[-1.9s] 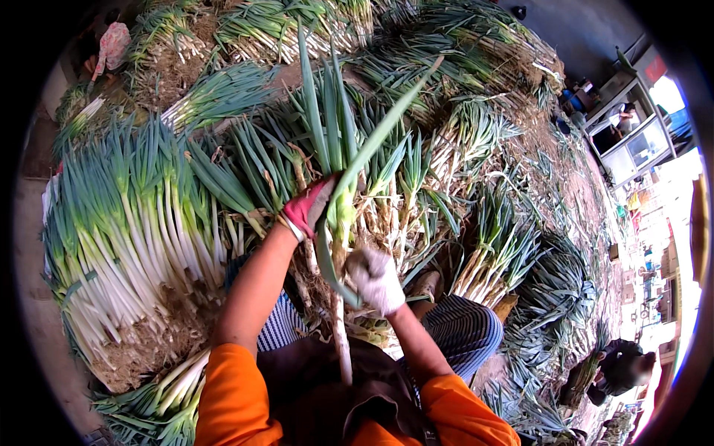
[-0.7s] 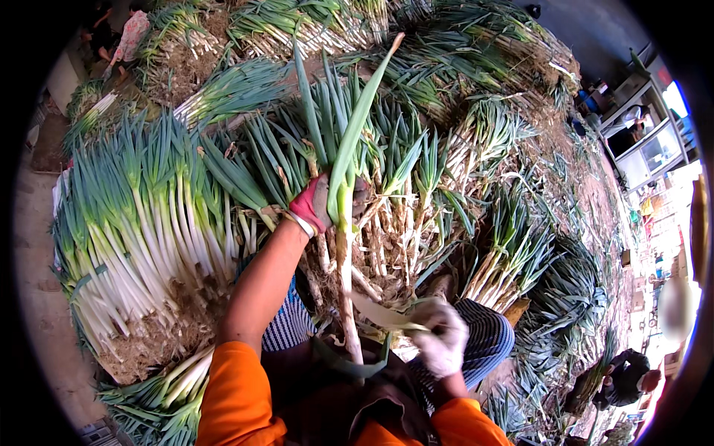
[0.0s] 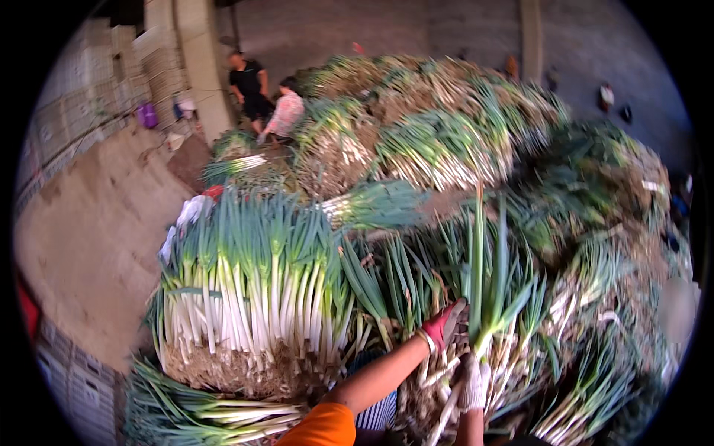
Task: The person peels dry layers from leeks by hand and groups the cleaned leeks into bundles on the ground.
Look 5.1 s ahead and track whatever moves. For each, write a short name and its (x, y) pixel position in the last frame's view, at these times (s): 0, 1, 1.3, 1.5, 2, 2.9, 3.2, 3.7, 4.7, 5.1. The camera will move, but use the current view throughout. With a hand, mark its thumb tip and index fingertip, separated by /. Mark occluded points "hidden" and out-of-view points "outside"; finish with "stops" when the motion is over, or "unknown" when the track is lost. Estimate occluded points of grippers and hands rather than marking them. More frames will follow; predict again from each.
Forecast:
long leek with green leaves: (481, 340) (452, 347) (442, 348) (438, 343) (451, 349) (412, 335) (344, 299) (226, 307) hidden hidden
long leek with green leaves: hidden (437, 303) (437, 303) (437, 303) (437, 303) (437, 303) (437, 303) (414, 306) (441, 364) (443, 364)
left hand: (464, 301)/(474, 309) (464, 315)/(470, 322) (455, 308)/(461, 312) (449, 304)/(453, 309) (458, 309)/(470, 321) (410, 271)/(419, 282) (347, 226)/(355, 236) (223, 324)/(224, 328) (415, 293)/(435, 290) (440, 323)/(446, 317)
right hand: (472, 356)/(465, 358) (442, 385)/(438, 377) outside outside (441, 382)/(436, 381) outside outside/(448, 442) (419, 352)/(438, 340) outside (442, 354)/(441, 356)

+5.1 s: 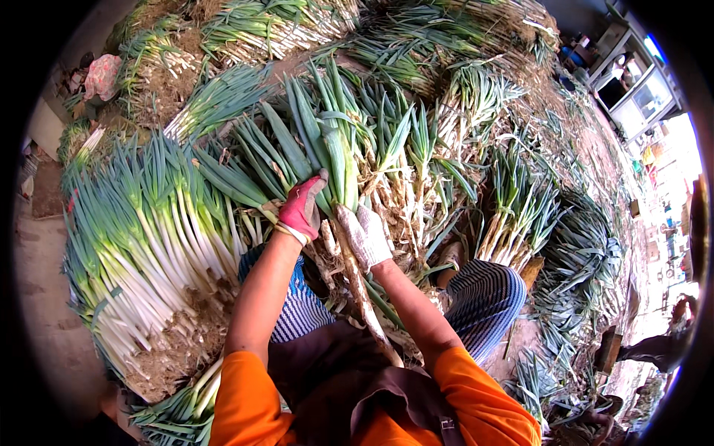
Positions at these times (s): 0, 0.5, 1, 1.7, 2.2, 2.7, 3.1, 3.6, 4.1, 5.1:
long leek with green leaves: (338, 217) (342, 222) (350, 214) (375, 233) (348, 225) (352, 211) (351, 194) (389, 182) (380, 221) (359, 219)
left hand: (325, 175)/(330, 166) (312, 167)/(327, 161) (327, 156)/(354, 162) (363, 185)/(375, 188) (333, 153)/(347, 154) (346, 160)/(367, 165) (345, 164)/(362, 170) (386, 164)/(397, 170) (372, 169)/(384, 176) (347, 153)/(373, 164)
right hand: (341, 208)/(343, 211) (355, 324)/(354, 313) (334, 223)/(336, 230) (375, 230)/(366, 240) (377, 333)/(376, 327) (345, 221)/(344, 213) (348, 194)/(352, 184) (368, 189)/(369, 188) (382, 246)/(381, 247) (366, 242)/(364, 246)

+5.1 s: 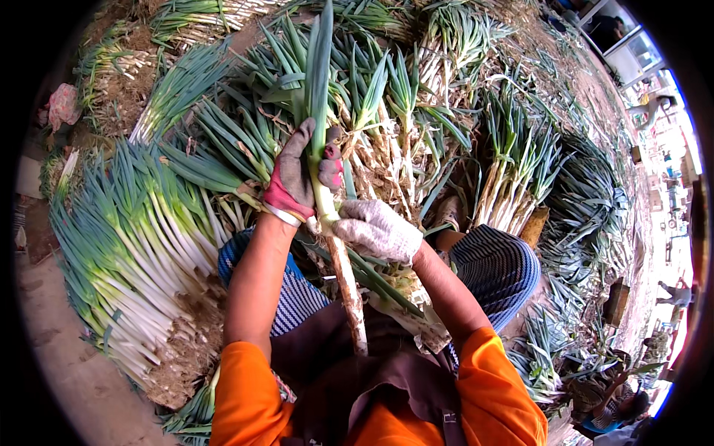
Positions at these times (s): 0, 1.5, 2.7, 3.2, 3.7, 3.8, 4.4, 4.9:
long leek with green leaves: (325, 206) (264, 176) (282, 173) (196, 168) (143, 281) (150, 273) hidden hidden
long leek with green leaves: (356, 134) (356, 134) (356, 134) (356, 134) (352, 140) (369, 136) (328, 160) (335, 188)
left hand: (303, 124)/(338, 131) (219, 120)/(223, 123) (275, 130)/(288, 138) (184, 138)/(193, 143) (155, 304)/(162, 307) (160, 295)/(169, 296) (278, 141)/(297, 142) (315, 144)/(332, 136)
right hand: (340, 229)/(341, 230) (429, 220)/(443, 197) (355, 298)/(343, 287) (375, 271)/(375, 252) (325, 201)/(343, 190) (348, 193)/(356, 188) (372, 282)/(378, 260) (339, 190)/(334, 184)

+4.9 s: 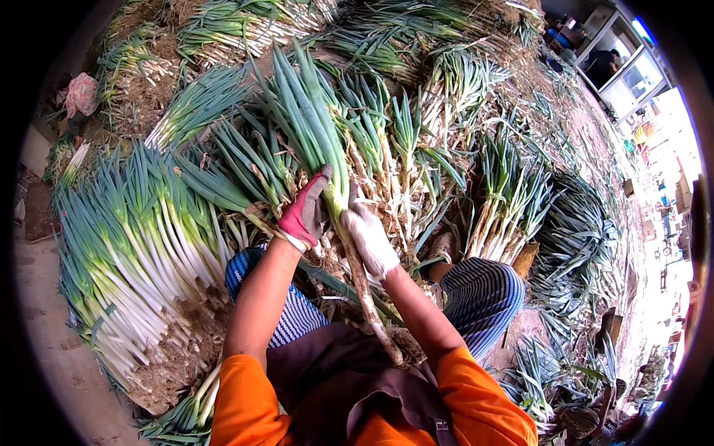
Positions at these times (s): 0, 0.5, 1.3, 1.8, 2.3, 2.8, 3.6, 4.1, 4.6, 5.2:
long leek with green leaves: (339, 212) (339, 217) (323, 204) (330, 203) (327, 200) (324, 201) (322, 196) (328, 201) (328, 203) (328, 215)
left hand: (324, 171)/(339, 166) (321, 172)/(333, 166) (307, 163)/(319, 164) (306, 145)/(339, 146) (321, 164)/(323, 160) (329, 169)/(329, 161) (316, 159)/(329, 157) (323, 168)/(332, 167) (319, 175)/(332, 170) (317, 163)/(329, 167)
right hand: (343, 213)/(337, 209) (365, 222)/(356, 224) (354, 273)/(359, 266) (333, 221)/(328, 228) (329, 219)/(334, 210) (325, 207)/(320, 208) (347, 228)/(345, 220) (334, 206)/(332, 203) (325, 216)/(342, 191) (346, 226)/(343, 222)

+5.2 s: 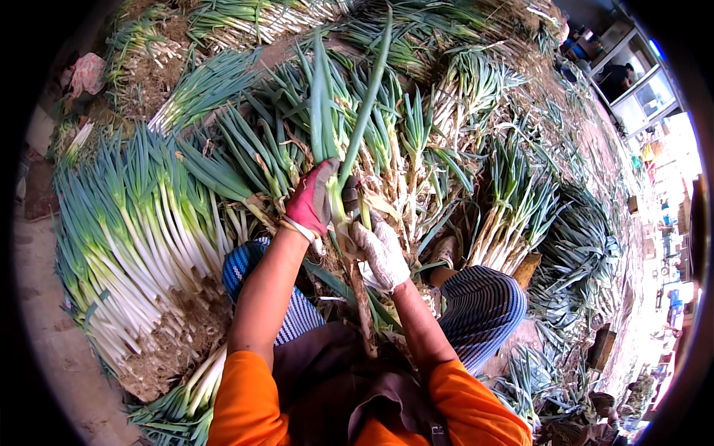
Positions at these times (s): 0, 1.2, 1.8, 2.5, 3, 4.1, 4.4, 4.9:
long leek with green leaves: (339, 217) (328, 221) (331, 220) (334, 227) (321, 219) (333, 224) (321, 216) (334, 203)
left hand: (329, 159)/(341, 164) (322, 143)/(347, 157) (324, 146)/(345, 162) (329, 149)/(351, 166) (300, 138)/(327, 151) (315, 143)/(345, 158) (303, 143)/(327, 150) (330, 155)/(350, 169)
right hand: (355, 228)/(352, 224) (333, 268)/(329, 268) (335, 264)/(339, 259) (354, 265)/(344, 261) (372, 321)/(370, 318) (344, 316)/(337, 317) (363, 334)/(364, 325) (348, 256)/(342, 250)

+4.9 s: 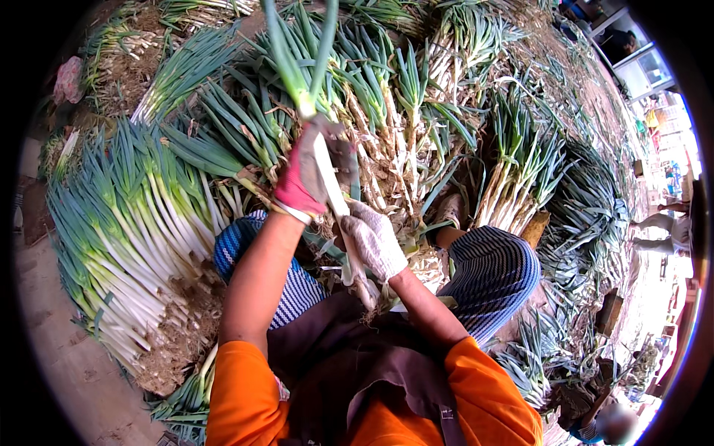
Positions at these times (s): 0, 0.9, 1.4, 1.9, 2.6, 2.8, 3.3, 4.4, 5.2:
long leek with green leaves: (325, 167) (283, 164) (300, 151) (307, 169) (116, 257) (134, 249) hidden hidden hidden
thick leek with green leaves: hidden hidden hidden (301, 182) (301, 182) (290, 151) (261, 179) (331, 197) (330, 205)
left hand: (312, 115)/(337, 128) (243, 105)/(274, 106) (273, 113)/(314, 120) (280, 112)/(308, 129) (120, 252)/(128, 254) (147, 274)/(156, 278) (217, 138)/(233, 136) (327, 141)/(335, 140) (329, 138)/(345, 146)
right hand: (344, 223)/(337, 217) (404, 248)/(398, 232) (321, 218)/(310, 217) (365, 301)/(357, 290) (305, 222)/(316, 193) (317, 210)/(328, 189) (349, 276)/(345, 248) (381, 328)/(387, 322) (401, 241)/(407, 246)

